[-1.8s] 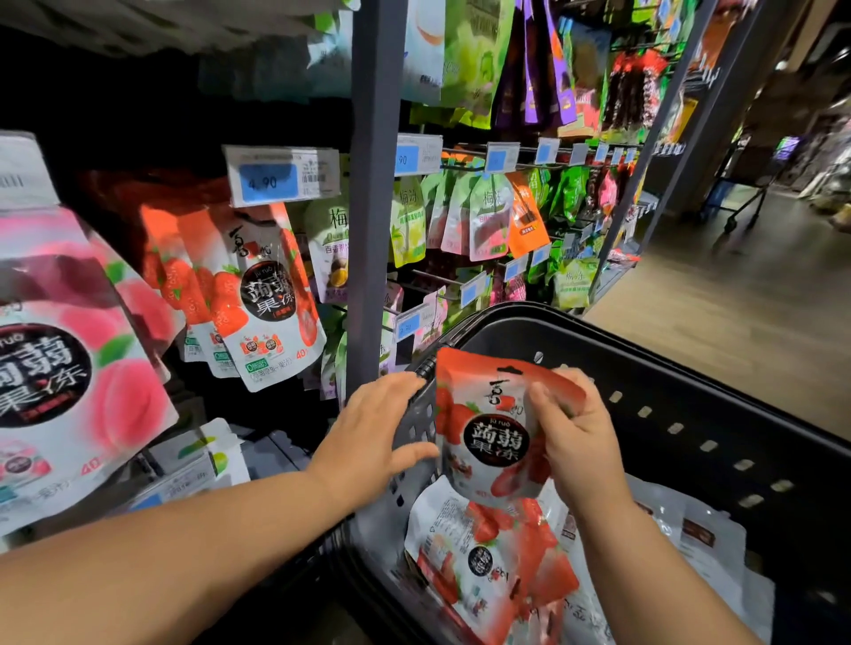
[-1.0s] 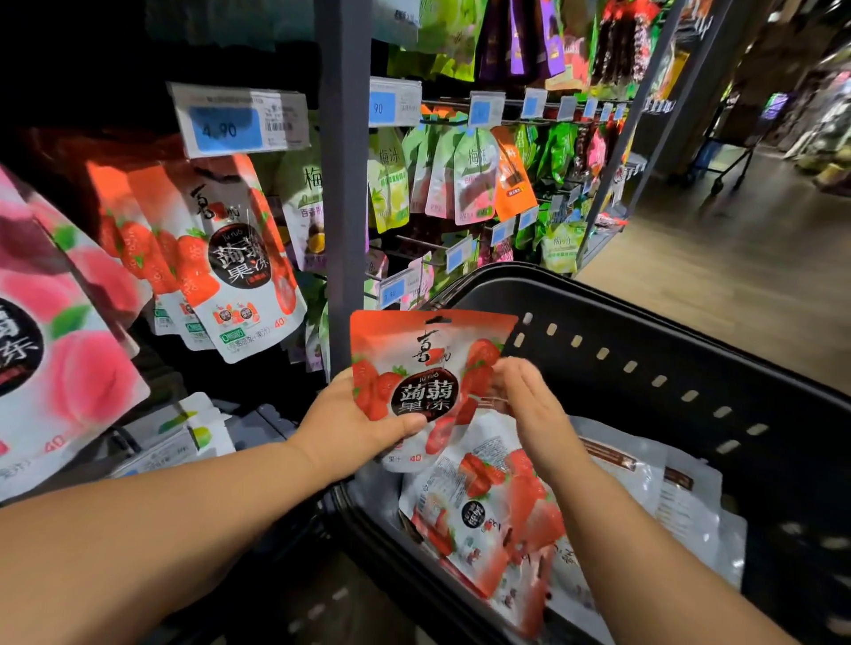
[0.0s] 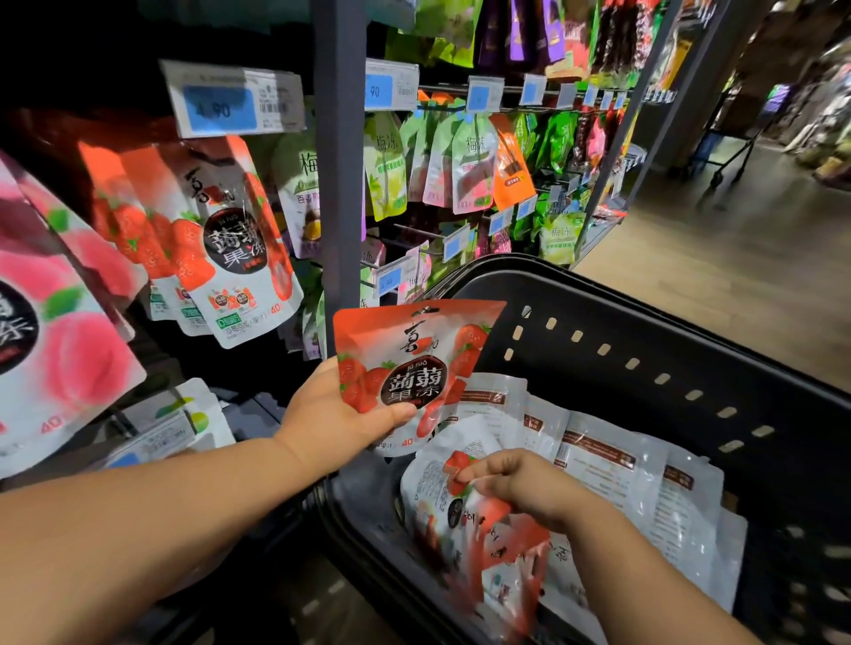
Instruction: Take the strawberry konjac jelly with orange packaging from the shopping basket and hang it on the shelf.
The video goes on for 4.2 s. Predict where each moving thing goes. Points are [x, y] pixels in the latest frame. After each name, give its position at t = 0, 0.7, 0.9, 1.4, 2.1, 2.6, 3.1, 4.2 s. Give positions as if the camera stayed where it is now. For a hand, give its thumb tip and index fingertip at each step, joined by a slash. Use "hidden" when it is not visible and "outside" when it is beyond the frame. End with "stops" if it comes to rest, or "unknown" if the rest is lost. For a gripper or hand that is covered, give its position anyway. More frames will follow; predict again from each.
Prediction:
orange strawberry konjac jelly pouch: [414, 380] [415, 381] [414, 382] [415, 382] [377, 315] [360, 284] [257, 292] [141, 326]
orange strawberry konjac jelly pouch: [459, 509] [500, 459] [499, 456] [498, 454] [465, 344] [441, 275] [332, 271] [280, 251]
left hand: [417, 411]/[391, 373] [420, 411]/[388, 367] [421, 416]/[390, 370] [412, 417]/[391, 375] [392, 349]/[367, 357] [389, 309]/[365, 310] [291, 308]/[274, 332] [166, 347]/[144, 337]
right hand: [473, 488]/[458, 487] [516, 437]/[508, 420] [517, 425]/[522, 427] [524, 413]/[524, 409] [499, 286]/[504, 265] [477, 203]/[484, 195] [362, 314]/[375, 267] [311, 284]/[316, 276]

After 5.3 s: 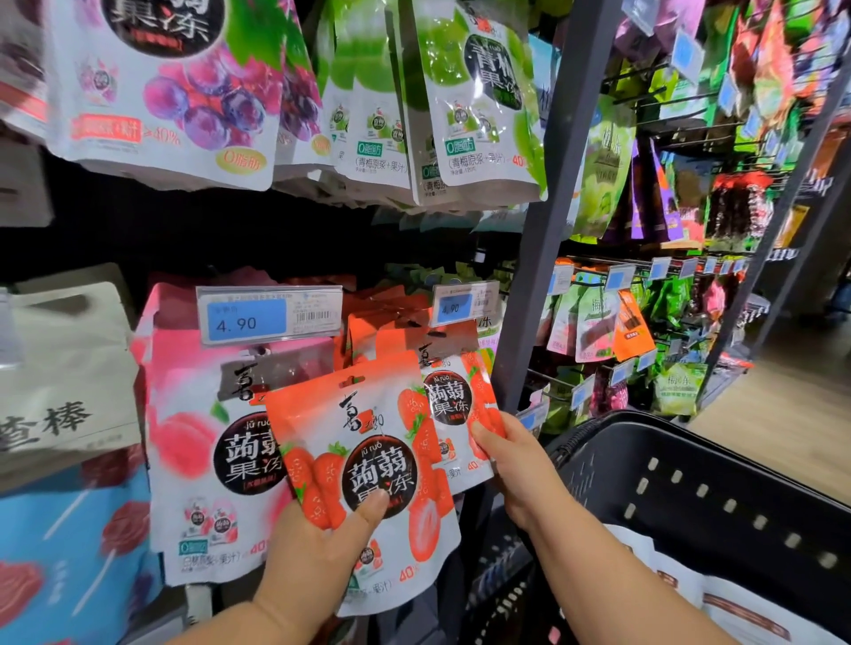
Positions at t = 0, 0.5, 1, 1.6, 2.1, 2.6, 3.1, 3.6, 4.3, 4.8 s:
orange strawberry konjac jelly pouch: [378, 475] [407, 464] [447, 438] [449, 420] [445, 408] [432, 408] [415, 390] [397, 375] stops
orange strawberry konjac jelly pouch: [448, 399] [456, 391] [372, 367] [372, 367] [372, 367] [372, 367] hidden hidden hidden hidden
left hand: [397, 487]/[383, 464] [413, 483]/[409, 479] [451, 453]/[446, 453] [446, 423]/[442, 424] [445, 405]/[434, 408] [414, 418]/[414, 372] [415, 397]/[384, 346] [392, 385]/[364, 338] [384, 405]/[363, 348] [467, 456]/[464, 422]
right hand: [469, 425]/[465, 417] [459, 430]/[463, 423] [475, 463]/[481, 439] [469, 450]/[477, 422] [465, 436]/[475, 400] [440, 450]/[461, 397] [433, 414]/[439, 374] [415, 402]/[420, 367] [420, 410]/[422, 384] [516, 467]/[506, 458]

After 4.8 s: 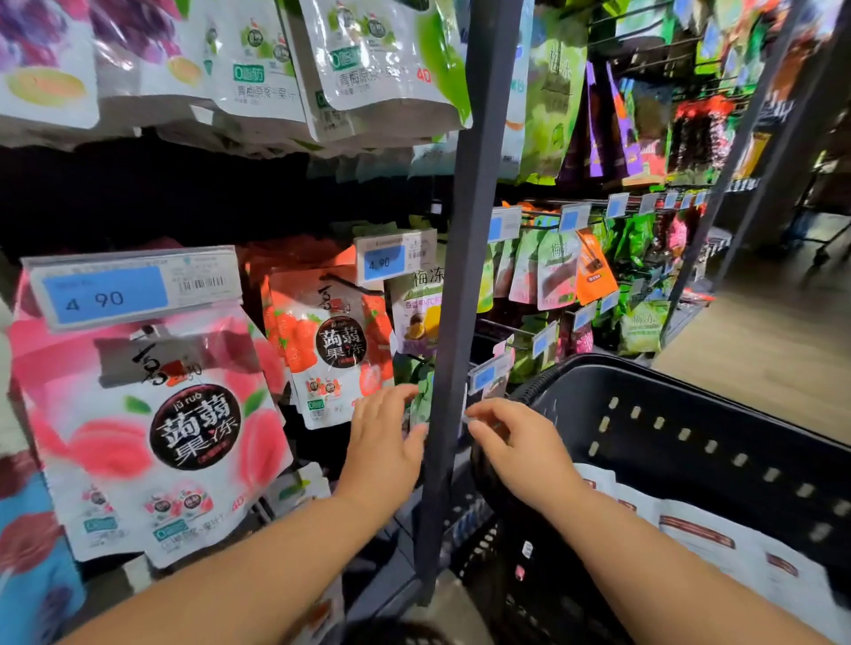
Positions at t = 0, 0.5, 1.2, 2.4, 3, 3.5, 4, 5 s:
orange strawberry konjac jelly pouch: hidden hidden [585, 586] [566, 589] [591, 584] [576, 562] [550, 520] [547, 510]
left hand: [419, 418]/[416, 384] [524, 451]/[518, 425] [497, 500]/[513, 502] [500, 502]/[511, 504] [545, 549]/[515, 512] [546, 586]/[491, 534] [534, 525]/[486, 525] [525, 517]/[510, 498]
right hand: [469, 424]/[460, 416] [544, 488]/[549, 503] [496, 576]/[502, 604] [588, 606]/[587, 597] [598, 508]/[602, 522] [608, 487]/[605, 493] [630, 479]/[623, 477] [613, 617]/[593, 618]

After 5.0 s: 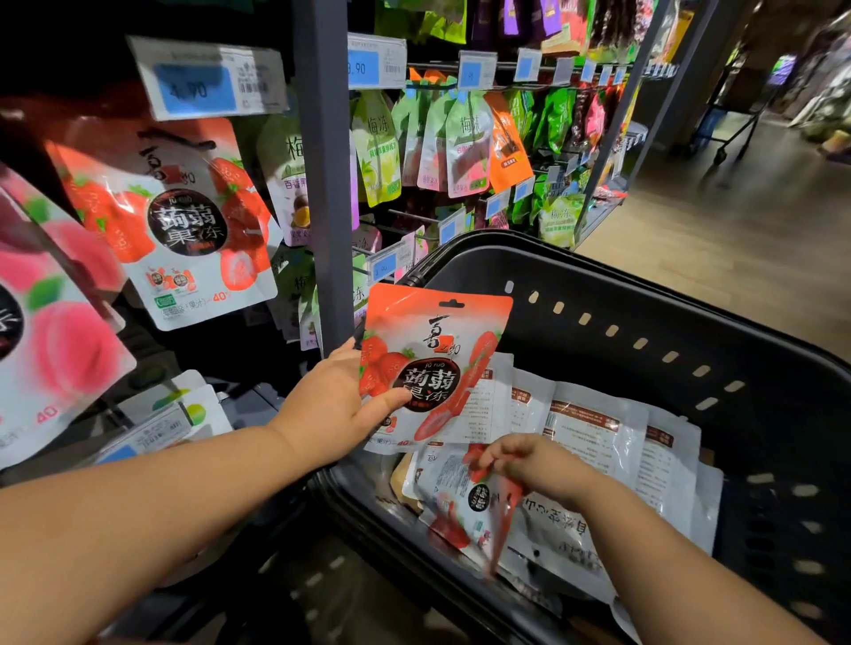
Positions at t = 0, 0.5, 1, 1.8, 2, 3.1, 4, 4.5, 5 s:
orange strawberry konjac jelly pouch: [427, 380] [433, 362] [440, 327] [445, 248] [428, 241] [121, 292] [70, 304] [21, 317] [56, 317]
orange strawberry konjac jelly pouch: [479, 499] [491, 432] [542, 400] [550, 254] [525, 238] [250, 286] [244, 247] [238, 240] [217, 240]
left hand: [407, 391]/[399, 378] [427, 370]/[406, 365] [426, 334]/[396, 345] [431, 265]/[402, 309] [412, 255]/[402, 295] [233, 299]/[203, 278] [99, 304]/[87, 353] [29, 310]/[52, 352] [64, 312]/[71, 347]
right hand: [500, 469]/[482, 472] [510, 432]/[505, 404] [553, 356]/[559, 359] [573, 202]/[566, 200] [533, 172]/[534, 169] [272, 195]/[287, 213] [275, 291]/[280, 279] [269, 278]/[280, 269] [238, 247]/[255, 258]

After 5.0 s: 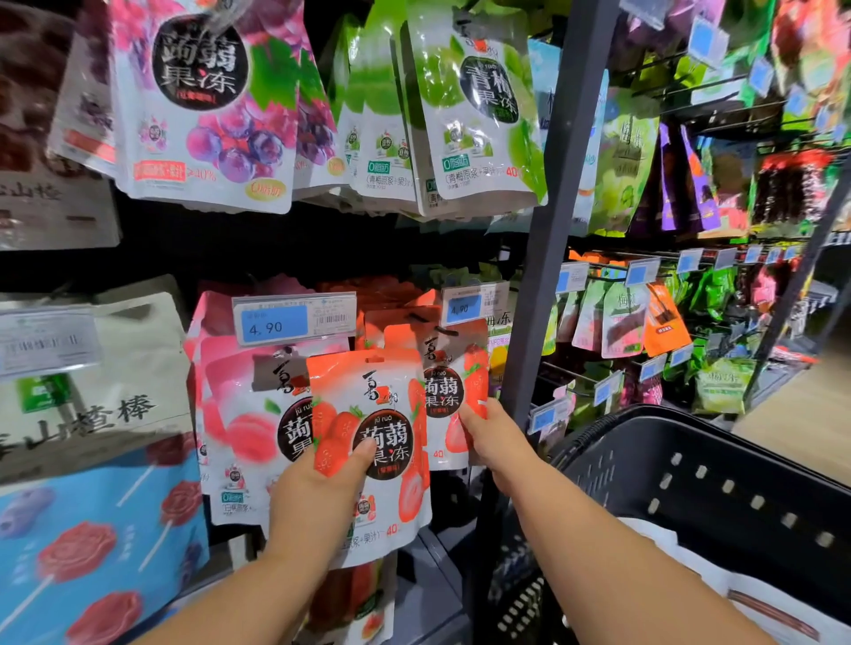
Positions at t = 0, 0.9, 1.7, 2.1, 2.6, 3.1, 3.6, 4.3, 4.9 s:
orange strawberry konjac jelly pouch: [382, 446] [469, 435] [456, 400] [442, 389] [446, 398] stops
orange strawberry konjac jelly pouch: [443, 392] [380, 373] stops
left hand: [370, 436]/[366, 460] [457, 428]/[452, 423] [449, 414]/[428, 395] [446, 435]/[404, 396] [436, 460]/[413, 431] [463, 505]/[443, 517] [580, 506]/[553, 490] [583, 562]/[583, 510] [572, 582]/[576, 530]
right hand: [451, 397]/[456, 403] [479, 471]/[477, 457] [465, 428]/[471, 417] [454, 408]/[466, 387] [463, 420]/[475, 436] [514, 447]/[522, 470] [615, 549]/[618, 584] [600, 632]/[583, 621] outside

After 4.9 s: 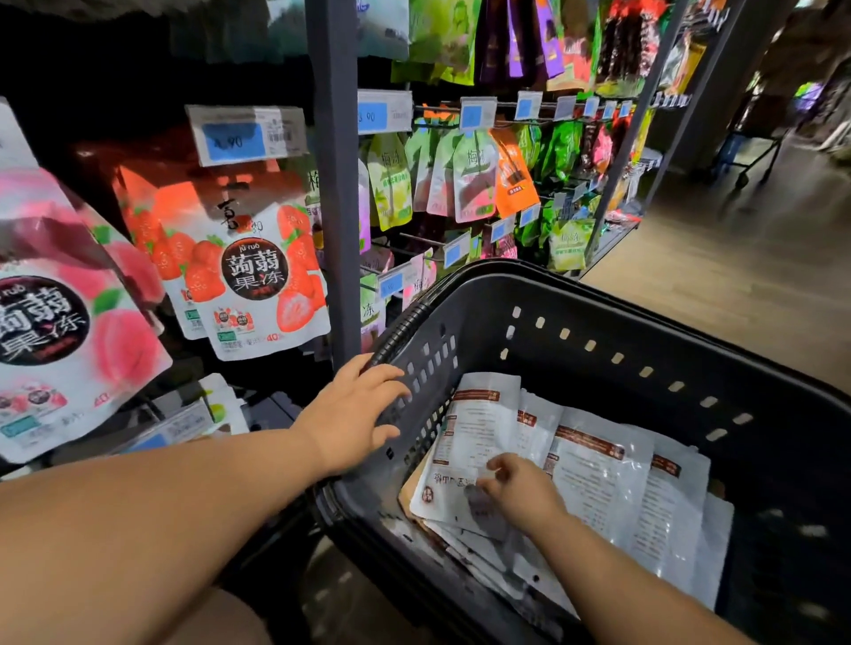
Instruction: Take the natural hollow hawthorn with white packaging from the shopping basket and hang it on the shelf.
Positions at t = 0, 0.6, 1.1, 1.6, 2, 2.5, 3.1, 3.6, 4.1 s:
white hollow hawthorn pouch: [468, 450] [471, 450] [489, 452] [515, 440] [545, 431] [547, 390] [499, 343] [450, 303] [431, 302]
white hollow hawthorn pouch: [533, 432] [533, 432] [533, 432] [533, 432] [533, 432] [533, 432] [533, 432] [533, 432] [484, 466]
left hand: [406, 421]/[412, 378] [408, 419]/[409, 377] [411, 413]/[409, 379] [424, 422]/[416, 383] [428, 412]/[421, 376] [434, 417]/[425, 376] [437, 429]/[415, 380] [421, 372]/[389, 377] [407, 368]/[390, 349]
right hand: [476, 477]/[484, 467] [497, 493]/[489, 461] [502, 441]/[503, 419] [511, 450]/[520, 410] [550, 400]/[565, 416] [581, 359]/[567, 356] [529, 314]/[510, 314] [530, 463]/[547, 452] [493, 511]/[494, 479]

